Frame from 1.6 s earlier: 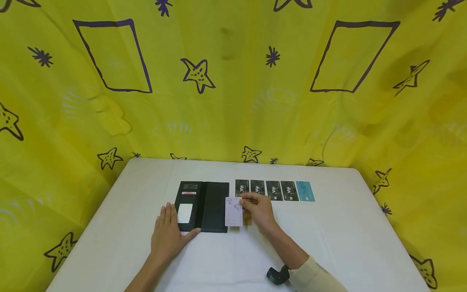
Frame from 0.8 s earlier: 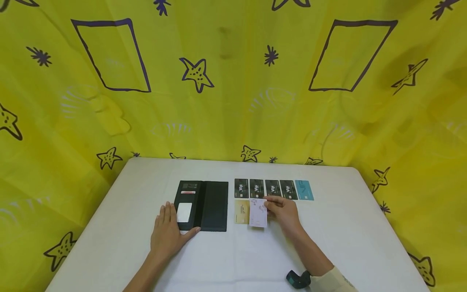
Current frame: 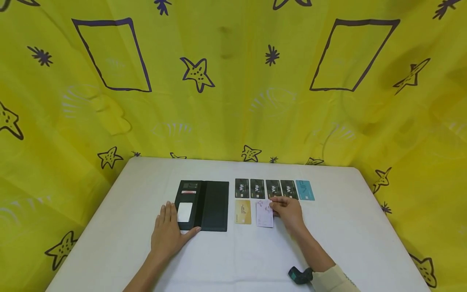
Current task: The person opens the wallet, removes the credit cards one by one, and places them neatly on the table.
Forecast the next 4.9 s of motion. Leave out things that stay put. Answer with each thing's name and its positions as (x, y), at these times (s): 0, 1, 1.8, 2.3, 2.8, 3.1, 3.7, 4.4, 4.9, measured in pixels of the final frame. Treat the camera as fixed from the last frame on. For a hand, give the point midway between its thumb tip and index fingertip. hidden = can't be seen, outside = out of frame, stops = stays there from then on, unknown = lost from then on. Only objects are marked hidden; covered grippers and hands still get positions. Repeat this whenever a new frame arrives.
right hand: (274, 203) (266, 210) (265, 210) (263, 210) (263, 211) (263, 210) (259, 206) (234, 199) (220, 194)

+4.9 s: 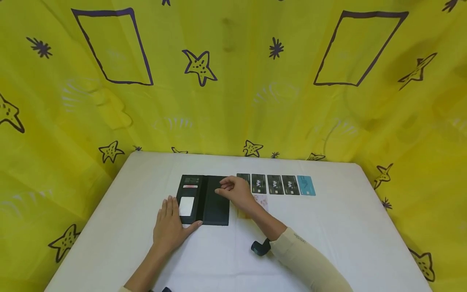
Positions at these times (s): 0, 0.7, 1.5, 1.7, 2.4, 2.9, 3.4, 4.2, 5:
right hand: (222, 188) (206, 185) (200, 190) (200, 189) (201, 188) (200, 188) (201, 187) (201, 185) (199, 176)

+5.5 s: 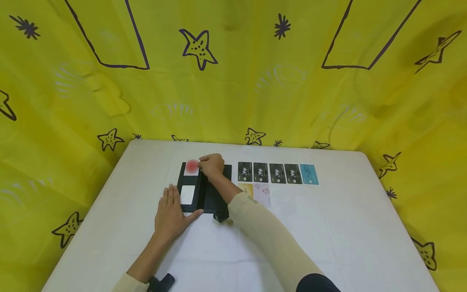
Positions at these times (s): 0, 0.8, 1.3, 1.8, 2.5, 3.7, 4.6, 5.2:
white card with red circle: (192, 169) (199, 164) (204, 167) (213, 170) (235, 174) (269, 188) (285, 198) (283, 198)
right hand: (201, 162) (208, 154) (213, 157) (223, 159) (245, 161) (279, 177) (294, 187) (294, 189)

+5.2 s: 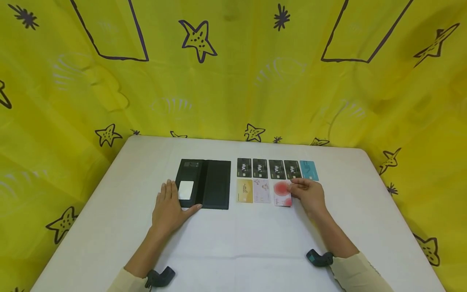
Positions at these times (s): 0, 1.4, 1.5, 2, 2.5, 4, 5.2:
right hand: (293, 185) (285, 189) (285, 189) (286, 187) (274, 183) (201, 163) (201, 163)

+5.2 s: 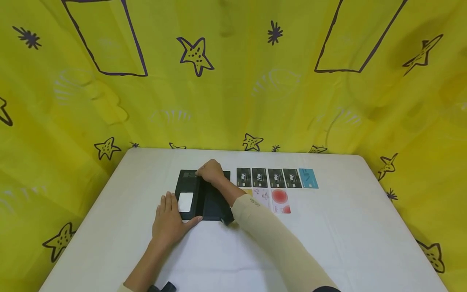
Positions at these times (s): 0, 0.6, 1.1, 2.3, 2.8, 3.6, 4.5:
black VIP card: (190, 174) (190, 172) (190, 170) (190, 167) (195, 184) (216, 194) (246, 197)
right hand: (201, 174) (201, 170) (199, 165) (200, 157) (204, 173) (226, 181) (257, 187)

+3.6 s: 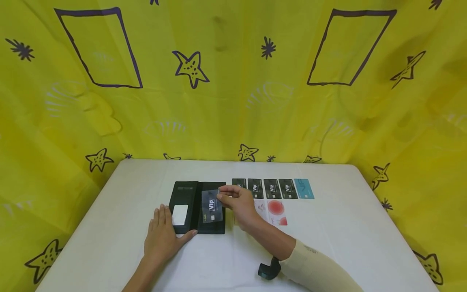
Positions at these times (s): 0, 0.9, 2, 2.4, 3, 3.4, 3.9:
black VIP card: (212, 206) (242, 209) (291, 208) (297, 210) stops
right hand: (221, 193) (253, 198) (301, 198) (306, 200) (306, 203) (300, 210) (298, 210)

